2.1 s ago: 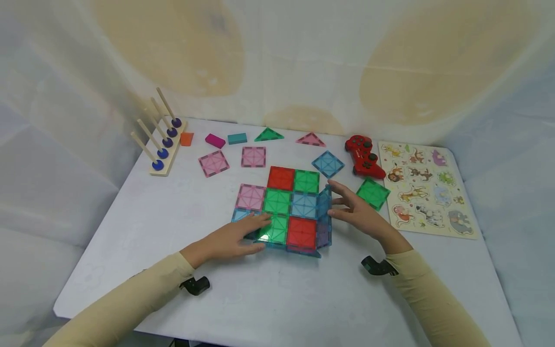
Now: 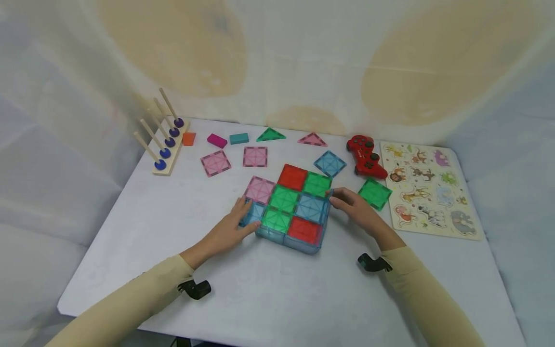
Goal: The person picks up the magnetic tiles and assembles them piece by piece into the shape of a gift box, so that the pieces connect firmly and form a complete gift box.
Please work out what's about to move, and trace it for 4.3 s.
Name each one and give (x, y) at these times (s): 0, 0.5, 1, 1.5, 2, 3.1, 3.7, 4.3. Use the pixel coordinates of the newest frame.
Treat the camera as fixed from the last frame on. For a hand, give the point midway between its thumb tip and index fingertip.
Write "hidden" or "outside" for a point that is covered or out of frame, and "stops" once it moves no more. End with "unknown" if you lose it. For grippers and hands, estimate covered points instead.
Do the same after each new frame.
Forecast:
left hand: (257, 211) (258, 208) (257, 218) (251, 196) (257, 187) (257, 174) stops
right hand: (330, 197) (335, 209) (333, 211) (325, 229) (318, 241) (340, 208) stops

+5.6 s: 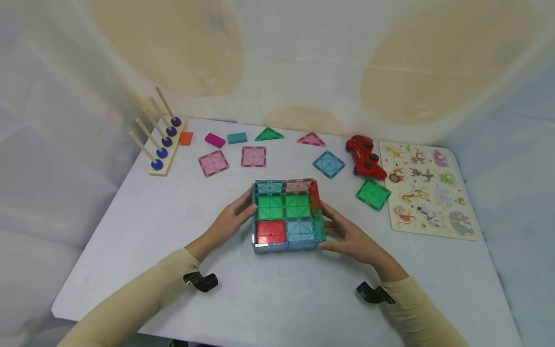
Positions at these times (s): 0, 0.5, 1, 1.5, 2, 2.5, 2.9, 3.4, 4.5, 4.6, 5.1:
multicolored magnetic tile box: (285, 218) (286, 201) stops
green square magnetic tile: (373, 195) (373, 195) (373, 195) (373, 195) (371, 194) (360, 189) (330, 177) (308, 181) stops
left hand: (255, 195) (260, 176) (260, 183) (261, 196) (262, 195) (262, 195) (261, 196) (262, 196) (215, 165) stops
right hand: (320, 222) (319, 208) (319, 206) (338, 203) (373, 196) (360, 192) (330, 181) (309, 183) (316, 181) stops

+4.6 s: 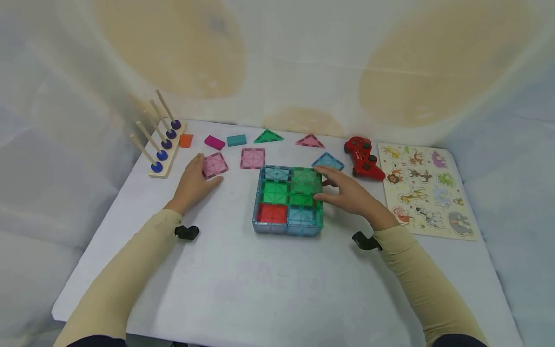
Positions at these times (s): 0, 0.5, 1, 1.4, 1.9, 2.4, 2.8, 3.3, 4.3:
pink square magnetic tile: (213, 165) (214, 169) (253, 172) (274, 179) stops
pink square magnetic tile: (252, 158) (252, 158) (252, 158) (252, 158) (252, 158) (252, 158) (253, 159) (241, 166) (270, 204)
left hand: (213, 166) (215, 168) (253, 171) (274, 178) (277, 177) (249, 160) (252, 160) (241, 168) (268, 203)

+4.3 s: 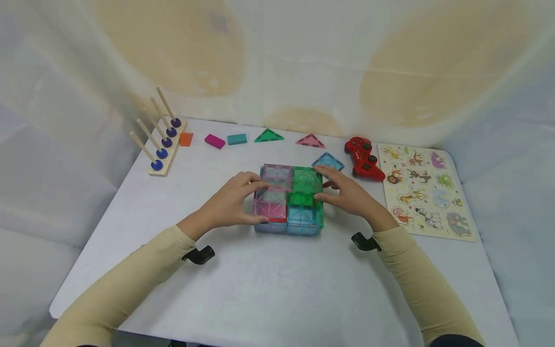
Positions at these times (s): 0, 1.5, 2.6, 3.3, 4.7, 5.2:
blue square magnetic tile: (328, 164) (326, 167) (340, 198) (306, 207) stops
right hand: (316, 182) (327, 173) (345, 204) (311, 215) (324, 162) (318, 147)

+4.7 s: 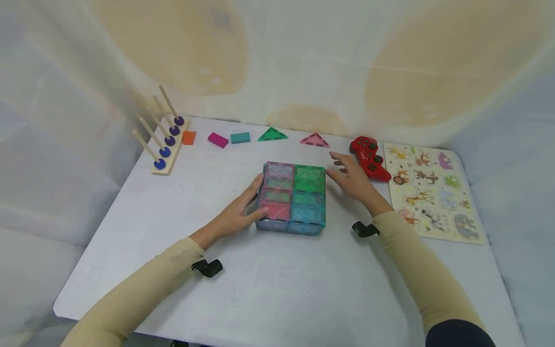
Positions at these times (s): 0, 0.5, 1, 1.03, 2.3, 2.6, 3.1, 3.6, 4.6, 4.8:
pink triangular magnetic tile: (315, 141) (314, 140) (322, 156) (324, 158) (336, 180) (340, 182) (351, 179) (323, 180) (311, 188) (317, 189)
right hand: (329, 162) (322, 146) (332, 168) (333, 170) (338, 181) (343, 184) (356, 176) (329, 179) (322, 203) (326, 206)

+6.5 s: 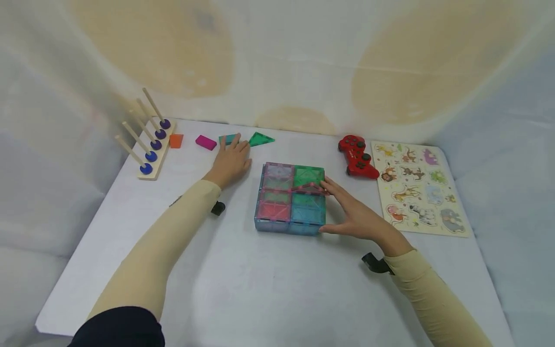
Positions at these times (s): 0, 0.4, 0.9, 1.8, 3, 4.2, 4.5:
green triangular magnetic tile: (259, 140) (248, 159) (239, 167) (240, 168) (279, 178) (279, 184) (282, 184)
left hand: (251, 152) (239, 173) (236, 170) (239, 165) (279, 172) (279, 183) (276, 185)

